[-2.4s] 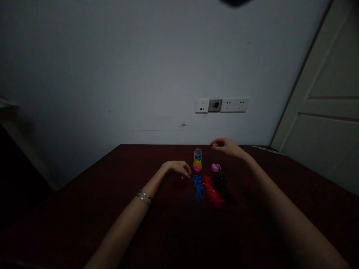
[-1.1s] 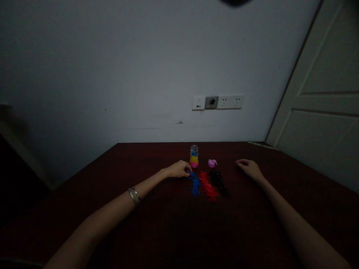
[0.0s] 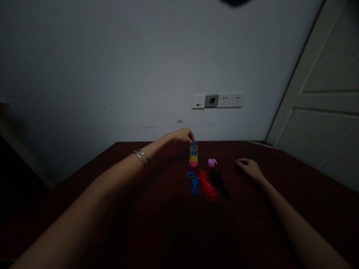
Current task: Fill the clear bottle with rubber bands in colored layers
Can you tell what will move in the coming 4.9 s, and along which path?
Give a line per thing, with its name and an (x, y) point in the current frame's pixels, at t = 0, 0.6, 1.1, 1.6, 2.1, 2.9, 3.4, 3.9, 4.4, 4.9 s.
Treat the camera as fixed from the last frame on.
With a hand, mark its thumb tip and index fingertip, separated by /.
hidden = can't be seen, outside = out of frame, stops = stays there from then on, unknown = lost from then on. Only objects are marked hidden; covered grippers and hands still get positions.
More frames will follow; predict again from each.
left hand: (190, 143)/(193, 143) (191, 145)/(194, 145) (192, 145)/(194, 145) (189, 138)/(190, 139) (187, 162)/(188, 160) (181, 162)/(183, 163) (180, 168)/(181, 169) (176, 152)/(177, 157) stops
right hand: (238, 163)/(236, 163) (238, 163)/(235, 163) (238, 163)/(235, 163) (238, 163)/(235, 163) (238, 163)/(236, 163) (236, 160)/(235, 159) (202, 177)/(199, 174) (197, 186)/(193, 181) (195, 182)/(193, 182) (193, 181)/(190, 180)

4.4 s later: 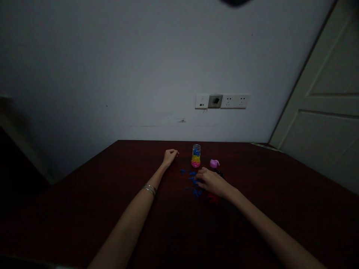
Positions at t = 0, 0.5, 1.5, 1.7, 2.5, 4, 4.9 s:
bunch of blue rubber bands: (195, 182) (193, 181) (191, 179) (191, 177) (196, 142) hidden hidden
left hand: (176, 152)/(179, 155) (178, 154)/(180, 156) (177, 154)/(180, 156) (177, 154)/(180, 157) (178, 154)/(180, 156) (178, 154)/(180, 157) (178, 171)/(186, 168)
right hand: (197, 183)/(194, 183) (195, 182)/(192, 180) (193, 180)/(190, 178) (194, 178)/(191, 177) (198, 142)/(196, 142) (229, 163)/(226, 162) (231, 166)/(228, 164)

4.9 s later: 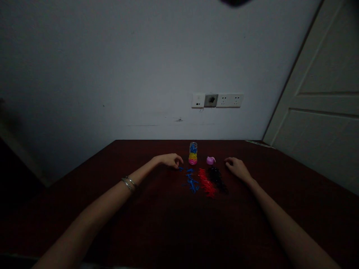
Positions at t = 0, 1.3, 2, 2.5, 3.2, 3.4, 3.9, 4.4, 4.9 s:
small clump of blue rubber bands: (181, 168) (186, 136) (193, 144) hidden hidden hidden hidden hidden hidden
left hand: (176, 168)/(184, 165) (182, 137)/(184, 138) (191, 144)/(192, 144) (190, 143)/(191, 144) (175, 144)/(174, 150) (173, 145)/(172, 153) (169, 145)/(171, 153) stops
right hand: (227, 163)/(224, 161) (226, 163)/(224, 161) (226, 163)/(223, 161) (226, 163)/(223, 161) (226, 163)/(222, 161) (226, 163)/(222, 161) (218, 155)/(215, 155) (193, 171)/(186, 171) (193, 171)/(186, 170)

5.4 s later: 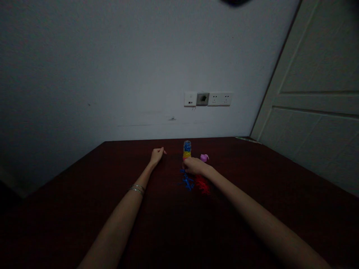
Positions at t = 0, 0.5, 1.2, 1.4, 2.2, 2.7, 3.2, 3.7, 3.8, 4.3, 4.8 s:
bunch of blue rubber bands: (183, 170) (182, 166) (185, 139) (186, 142) hidden hidden hidden hidden hidden hidden hidden
left hand: (164, 147)/(166, 154) (164, 148)/(166, 154) (164, 148)/(166, 154) (164, 148)/(166, 154) (165, 148)/(166, 154) (167, 150)/(166, 154) (172, 155)/(170, 153) (176, 162)/(175, 163) (175, 163)/(175, 164) (187, 175)/(185, 173) (190, 191)/(191, 173)
right hand: (188, 170)/(185, 170) (186, 167)/(182, 167) (189, 141)/(187, 141) (189, 143)/(186, 142) (188, 140)/(187, 140) (215, 153)/(213, 151) (219, 159)/(217, 157) stops

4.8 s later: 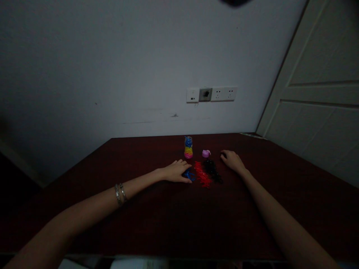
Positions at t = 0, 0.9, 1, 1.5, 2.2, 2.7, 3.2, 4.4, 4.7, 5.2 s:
bunch of blue rubber bands: (188, 175) (186, 169) (186, 167) (183, 148) (188, 135) (189, 139) hidden hidden hidden hidden
left hand: (191, 184)/(193, 168) (184, 170)/(184, 170) (183, 168)/(183, 168) (181, 150)/(179, 151) (185, 135)/(187, 135) (187, 139)/(187, 139) (187, 139)/(188, 138) (170, 143)/(172, 148) stops
right hand: (222, 155)/(220, 153) (222, 155)/(220, 153) (222, 155)/(220, 153) (222, 155)/(220, 153) (221, 155)/(220, 153) (222, 156)/(220, 153) (221, 156)/(220, 153) (221, 155)/(220, 153) (222, 150)/(218, 147) (190, 163)/(183, 163)

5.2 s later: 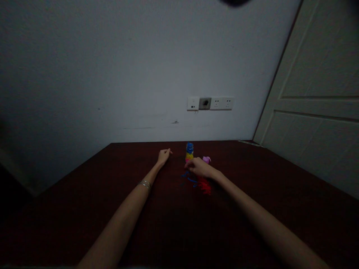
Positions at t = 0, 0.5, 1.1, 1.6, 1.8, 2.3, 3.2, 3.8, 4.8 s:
bunch of blue rubber bands: hidden hidden (185, 177) (182, 180) (182, 181) (181, 180) (189, 145) hidden hidden
right hand: (191, 169)/(184, 169) (188, 170)/(182, 168) (185, 176)/(179, 172) (185, 181)/(180, 181) (187, 181)/(180, 181) (186, 180)/(180, 181) (190, 144)/(188, 144) (192, 143)/(189, 143) (225, 161)/(223, 154)

